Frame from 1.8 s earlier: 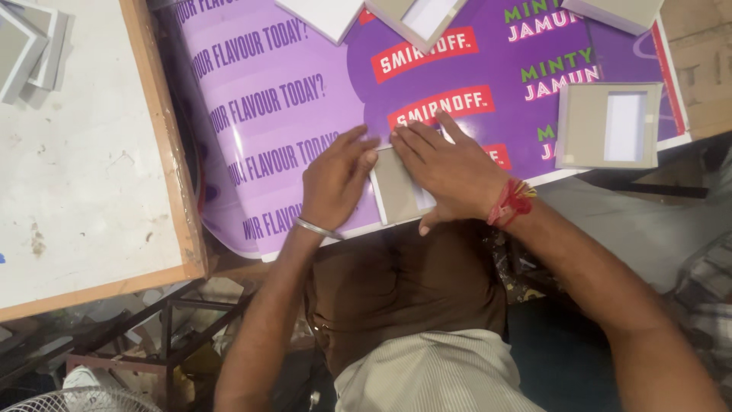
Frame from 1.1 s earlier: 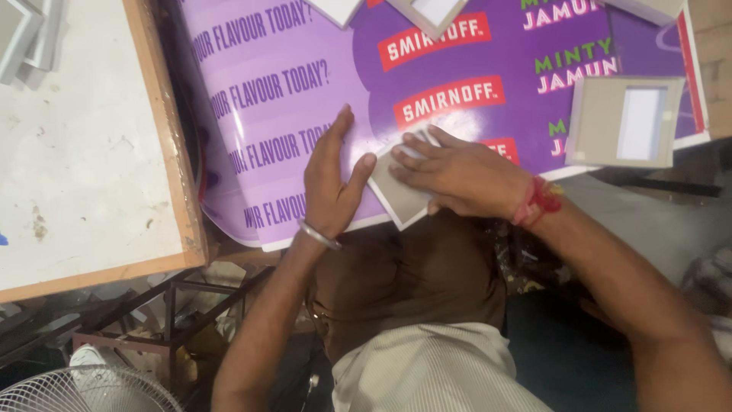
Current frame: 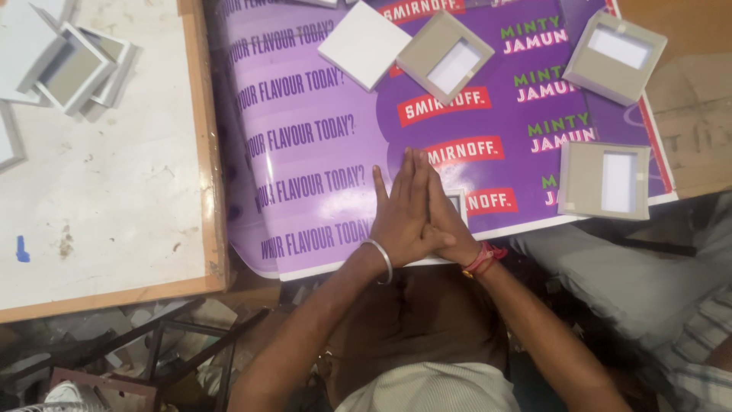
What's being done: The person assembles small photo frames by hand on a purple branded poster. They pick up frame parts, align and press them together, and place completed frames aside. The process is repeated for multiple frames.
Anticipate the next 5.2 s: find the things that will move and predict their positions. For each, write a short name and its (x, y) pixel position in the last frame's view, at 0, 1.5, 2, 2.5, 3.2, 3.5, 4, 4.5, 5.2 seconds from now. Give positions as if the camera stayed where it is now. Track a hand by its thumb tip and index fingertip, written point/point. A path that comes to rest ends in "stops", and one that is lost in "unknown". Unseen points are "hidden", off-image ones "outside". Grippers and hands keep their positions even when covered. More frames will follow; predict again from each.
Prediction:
small grey and white cardboard frame: (426, 227) (415, 225) (412, 225) (409, 226) (407, 227) (410, 233) (381, 5) hidden hidden
small grey and white cardboard frame: (445, 56) (445, 56) (445, 56) (445, 56) (445, 56) (445, 56) (445, 56) (447, 32) (383, 191)
left hand: (460, 238)/(417, 155) (399, 228)/(370, 167) (380, 181)/(375, 147) (371, 183)/(375, 157) (382, 267)/(359, 206) (392, 281)/(376, 199) (402, 143)/(371, 31) (437, 210)/(415, 143) (363, 222)/(332, 190)
right hand: (400, 210)/(423, 151) (417, 233)/(432, 177) (417, 229)/(430, 177) (416, 228)/(427, 178) (412, 227)/(426, 177) (422, 225)/(426, 187) (515, 168)/(512, 142) (418, 105)/(435, 66) (408, 248)/(429, 193)

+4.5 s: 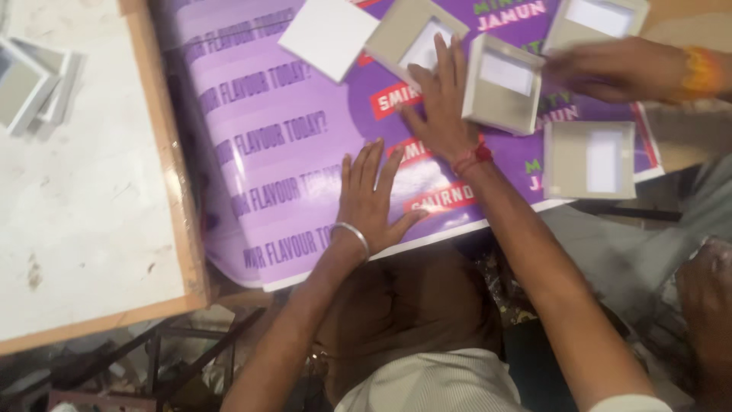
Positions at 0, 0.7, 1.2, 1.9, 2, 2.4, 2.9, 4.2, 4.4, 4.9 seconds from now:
small grey and white cardboard frame: (414, 40) (367, 207) (359, 219) (334, 235) (332, 239) (329, 243) (335, 235) (339, 223) (345, 217) (321, 215)
left hand: (424, 212)/(396, 147) (352, 231)/(317, 202) (358, 245)/(298, 217) (392, 258)/(324, 224) (402, 256)/(338, 214) (301, 251)/(266, 232) (339, 234)/(331, 238) (331, 224)/(321, 203) (328, 253)/(296, 218) (381, 267)/(302, 250)
right hand: (396, 109)/(408, 70) (399, 253)/(414, 196) (391, 261)/(402, 197) (380, 264)/(381, 206) (385, 259)/(376, 208) (399, 233)/(385, 211) (394, 240)/(402, 231) (385, 210)/(394, 207) (389, 210)/(401, 191) (395, 262)/(407, 220)

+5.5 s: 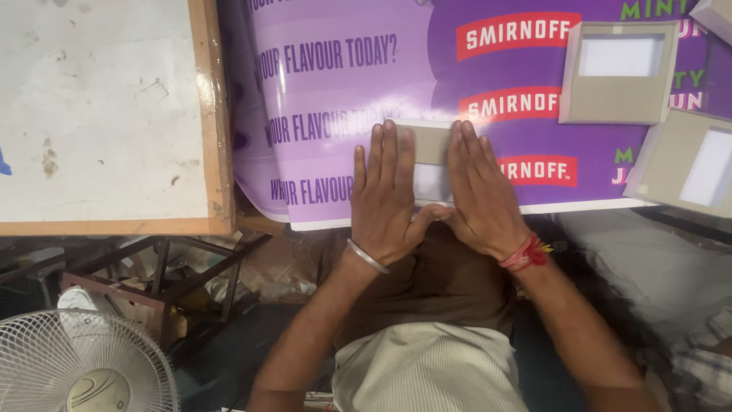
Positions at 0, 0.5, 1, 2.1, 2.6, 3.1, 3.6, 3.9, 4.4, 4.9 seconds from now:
small grey and white cardboard frame: (421, 164) (415, 161) (413, 151) (411, 168) (406, 170) (404, 167) stops
left hand: (448, 209)/(401, 133) (372, 166)/(348, 132) (387, 131)/(377, 95) (383, 158)/(378, 120) (389, 182)/(382, 155) (423, 216)/(389, 157) (388, 206)/(341, 162) (392, 207)/(346, 164) (369, 198)/(321, 159) (359, 184)/(357, 165)
right hand: (432, 209)/(457, 133) (445, 177)/(463, 113) (436, 172)/(451, 114) (437, 138)/(459, 138) (437, 212)/(443, 183) (433, 214)/(440, 183) (428, 219)/(441, 185) (424, 215)/(439, 142) (412, 201)/(424, 137) (416, 209)/(426, 178)

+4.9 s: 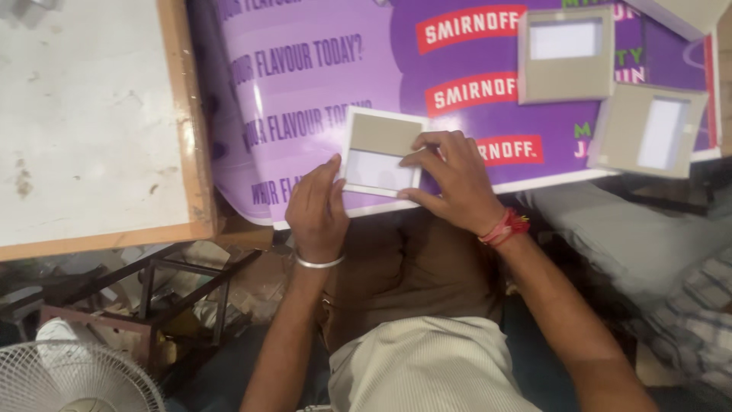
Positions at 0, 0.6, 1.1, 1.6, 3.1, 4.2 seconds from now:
small grey and white cardboard frame: (383, 153) (377, 173) hidden hidden hidden hidden
small grey and white cardboard frame: hidden hidden outside outside (439, 170) (434, 148)
left hand: (341, 176)/(337, 155) (295, 124)/(294, 103) (307, 128)/(305, 115) (324, 127)/(321, 118) (464, 219)/(402, 152) (414, 144)/(385, 88)
right hand: (401, 197)/(409, 165) (396, 219)/(360, 147) (408, 105)/outside outside (456, 197)/(409, 128) (437, 205)/(424, 100)

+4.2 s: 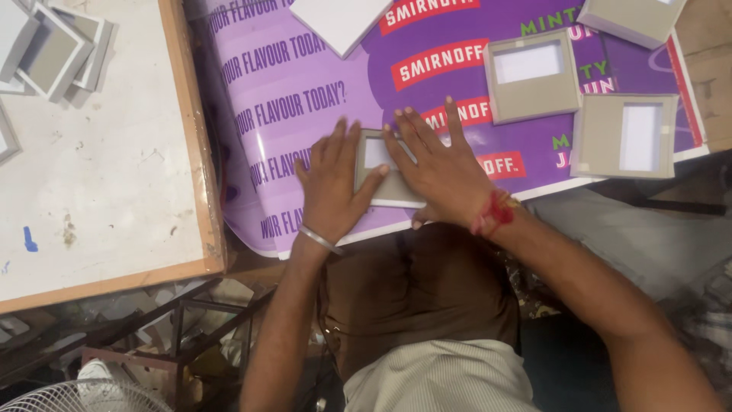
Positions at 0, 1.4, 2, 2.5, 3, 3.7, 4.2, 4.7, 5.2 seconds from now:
small grey and white cardboard frame: (395, 168) (398, 166) (391, 169) (406, 176) (405, 175) (392, 177) (333, 15) outside outside
small grey and white cardboard frame: (631, 15) (631, 15) (631, 15) (631, 15) (631, 15) (631, 15) (631, 15) (639, 21) (386, 163)
left hand: (386, 170)/(358, 127) (379, 188)/(334, 148) (431, 195)/(365, 139) (446, 221)/(388, 143) (386, 186)/(358, 142) (398, 231)/(355, 133) (369, 123)/(310, 7) (437, 188)/(434, 166) (363, 212)/(338, 183)
right hand: (418, 225)/(391, 132) (410, 227)/(405, 141) (391, 200)/(391, 135) (393, 200)/(386, 120) (407, 178)/(411, 118) (373, 121)/(384, 119) (452, 168)/(450, 152) (593, 61)/outside (364, 213)/(396, 138)

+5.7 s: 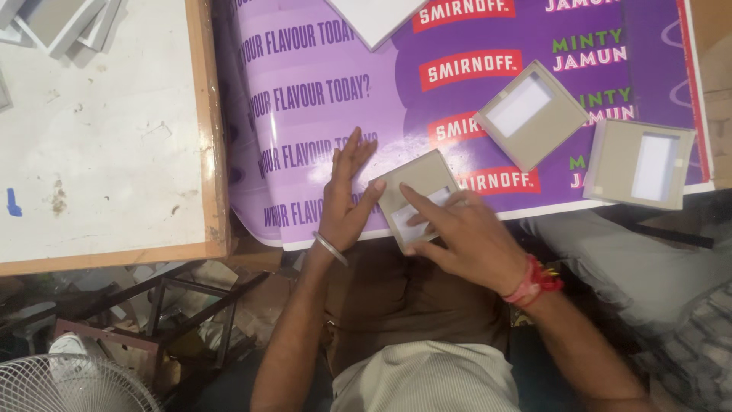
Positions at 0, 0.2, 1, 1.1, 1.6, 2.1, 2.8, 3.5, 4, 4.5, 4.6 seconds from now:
small grey and white cardboard frame: (420, 200) (407, 205) (408, 199) (411, 201) (384, 186) (386, 196) (393, 194) (382, 197) (386, 184) (372, 182) (371, 181)
left hand: (386, 183)/(357, 131) (406, 227)/(367, 141) (456, 241)/(408, 173) (443, 245)/(400, 183) (386, 212)/(327, 171) (409, 217)/(368, 167) (391, 218)/(330, 177) (428, 231)/(363, 171) (375, 200)/(329, 162) (341, 179)/(319, 142) (341, 176)/(326, 148)
right hand: (414, 256)/(405, 185) (446, 261)/(386, 169) (435, 214)/(406, 166) (431, 231)/(406, 166) (413, 248)/(401, 203) (417, 233)/(370, 161) (420, 235)/(384, 163) (386, 228)/(377, 146) (418, 182)/(421, 120) (397, 170)/(388, 127) (394, 166)/(386, 127)

